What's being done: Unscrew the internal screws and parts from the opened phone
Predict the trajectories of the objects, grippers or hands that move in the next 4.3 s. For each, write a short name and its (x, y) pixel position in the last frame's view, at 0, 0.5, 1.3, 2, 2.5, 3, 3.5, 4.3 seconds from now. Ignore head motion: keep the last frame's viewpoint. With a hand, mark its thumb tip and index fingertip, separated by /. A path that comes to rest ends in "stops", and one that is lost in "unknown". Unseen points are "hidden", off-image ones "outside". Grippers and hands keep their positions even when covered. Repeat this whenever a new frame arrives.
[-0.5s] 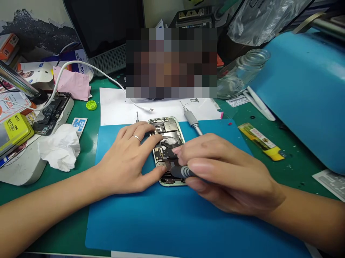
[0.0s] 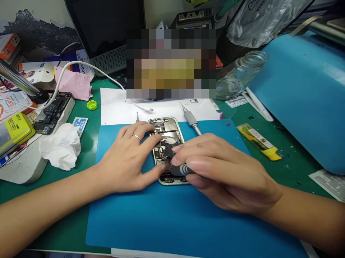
right hand: (187, 175)/(176, 172) (185, 173)/(174, 172) (184, 174)/(174, 168) (183, 172)/(175, 171) (183, 172)/(178, 163) (183, 173)/(178, 161) (181, 172)/(176, 160) (183, 175)/(174, 172)

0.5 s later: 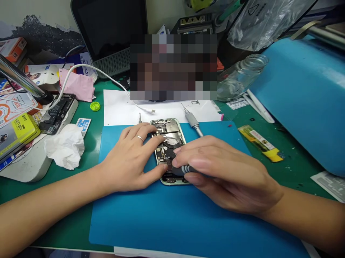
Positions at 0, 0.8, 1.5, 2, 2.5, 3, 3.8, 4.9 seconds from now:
right hand: (187, 172)/(177, 171) (186, 173)/(178, 167) (186, 172)/(178, 170) (185, 172)/(181, 162) (185, 172)/(181, 160) (184, 172)/(179, 159) (186, 174)/(177, 171) (185, 174)/(178, 165)

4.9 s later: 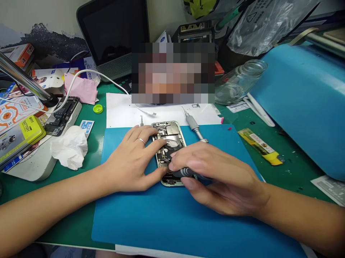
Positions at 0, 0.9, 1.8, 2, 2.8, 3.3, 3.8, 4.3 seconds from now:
right hand: (185, 176)/(177, 167) (185, 177)/(177, 176) (185, 177)/(180, 171) (185, 178)/(179, 171) (185, 177)/(178, 176) (186, 179)/(175, 174) (185, 177)/(178, 165) (185, 177)/(178, 176)

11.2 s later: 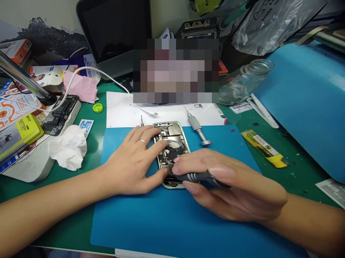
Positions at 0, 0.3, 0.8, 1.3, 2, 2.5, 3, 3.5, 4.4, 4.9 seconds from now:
right hand: (188, 180)/(181, 181) (187, 181)/(181, 182) (188, 179)/(182, 178) (186, 179)/(181, 182) (187, 179)/(183, 183) (188, 179)/(182, 183) (188, 179)/(197, 172) (188, 179)/(183, 184) stops

